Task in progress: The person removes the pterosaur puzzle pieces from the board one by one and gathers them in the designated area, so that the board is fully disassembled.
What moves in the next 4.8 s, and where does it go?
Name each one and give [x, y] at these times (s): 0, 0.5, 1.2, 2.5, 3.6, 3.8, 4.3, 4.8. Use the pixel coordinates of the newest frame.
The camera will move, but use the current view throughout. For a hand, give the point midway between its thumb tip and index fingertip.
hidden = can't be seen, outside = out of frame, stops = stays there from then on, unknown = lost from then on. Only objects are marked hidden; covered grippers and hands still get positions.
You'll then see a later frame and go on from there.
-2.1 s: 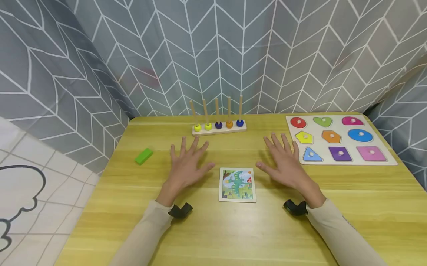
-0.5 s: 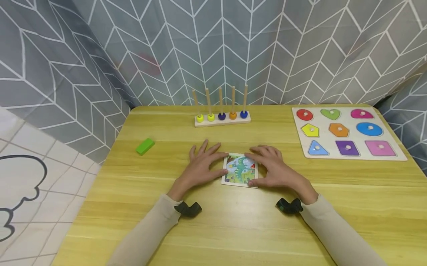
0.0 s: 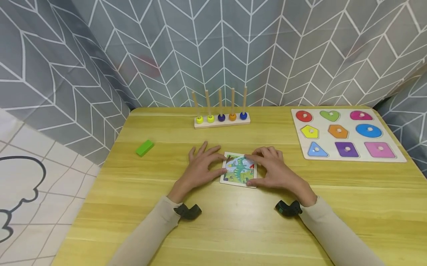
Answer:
dark green and white corner jigsaw piece: [230, 159] [231, 158] [232, 157] [234, 155] [239, 157] stops
right hand: [244, 170] [243, 169] [243, 170] [244, 172] [246, 164] [243, 162] [239, 162] [238, 163]

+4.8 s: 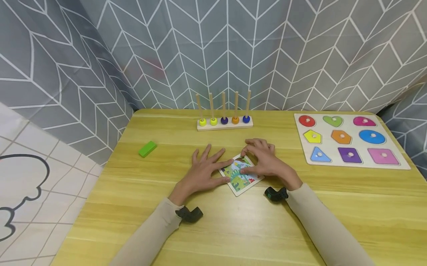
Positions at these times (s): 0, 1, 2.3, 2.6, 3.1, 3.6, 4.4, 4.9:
dark green and white corner jigsaw piece: [241, 160] [241, 161] [235, 158] [235, 158] [236, 159] [237, 158] [241, 156] [257, 148]
right hand: [240, 166] [241, 166] [237, 157] [233, 160] [233, 161] [233, 160] [241, 151] [256, 143]

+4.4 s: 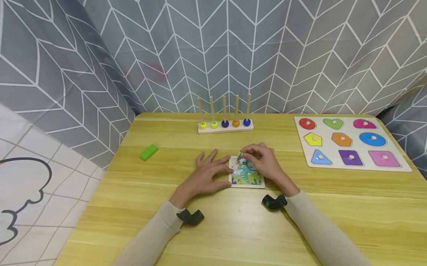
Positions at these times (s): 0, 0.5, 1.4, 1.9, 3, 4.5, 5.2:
dark green and white corner jigsaw piece: [242, 158] [257, 150] [262, 149] [262, 149] [260, 136] [260, 131] [260, 131]
right hand: [242, 154] [256, 145] [264, 145] [262, 148] [261, 135] [260, 130] [251, 131]

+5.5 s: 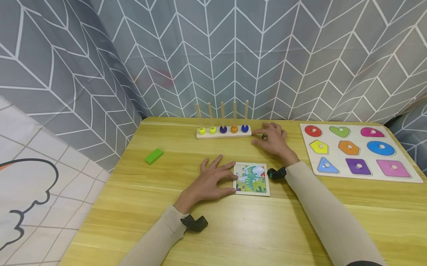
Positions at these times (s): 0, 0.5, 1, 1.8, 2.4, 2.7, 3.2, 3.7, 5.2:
right hand: [252, 137] [266, 138] [265, 140] [265, 150] [252, 167] [249, 169] stops

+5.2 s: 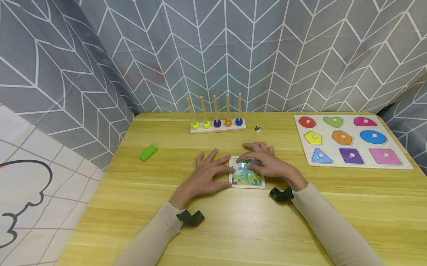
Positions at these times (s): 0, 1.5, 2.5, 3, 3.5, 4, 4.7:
light blue and teal jigsaw piece: [246, 163] [247, 163] [247, 163] [248, 163] [248, 163] [248, 162] [254, 154]
right hand: [242, 165] [248, 163] [248, 163] [248, 161] [248, 160] [249, 159] [257, 151]

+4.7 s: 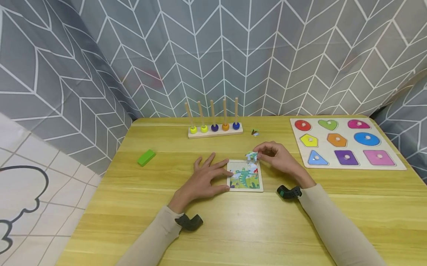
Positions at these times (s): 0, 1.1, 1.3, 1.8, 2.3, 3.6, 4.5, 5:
light blue and teal jigsaw piece: [252, 157] [263, 151] [263, 151] [264, 151] [265, 148] [268, 135] stops
right hand: [254, 154] [267, 147] [266, 149] [265, 151] [267, 148] [269, 134] stops

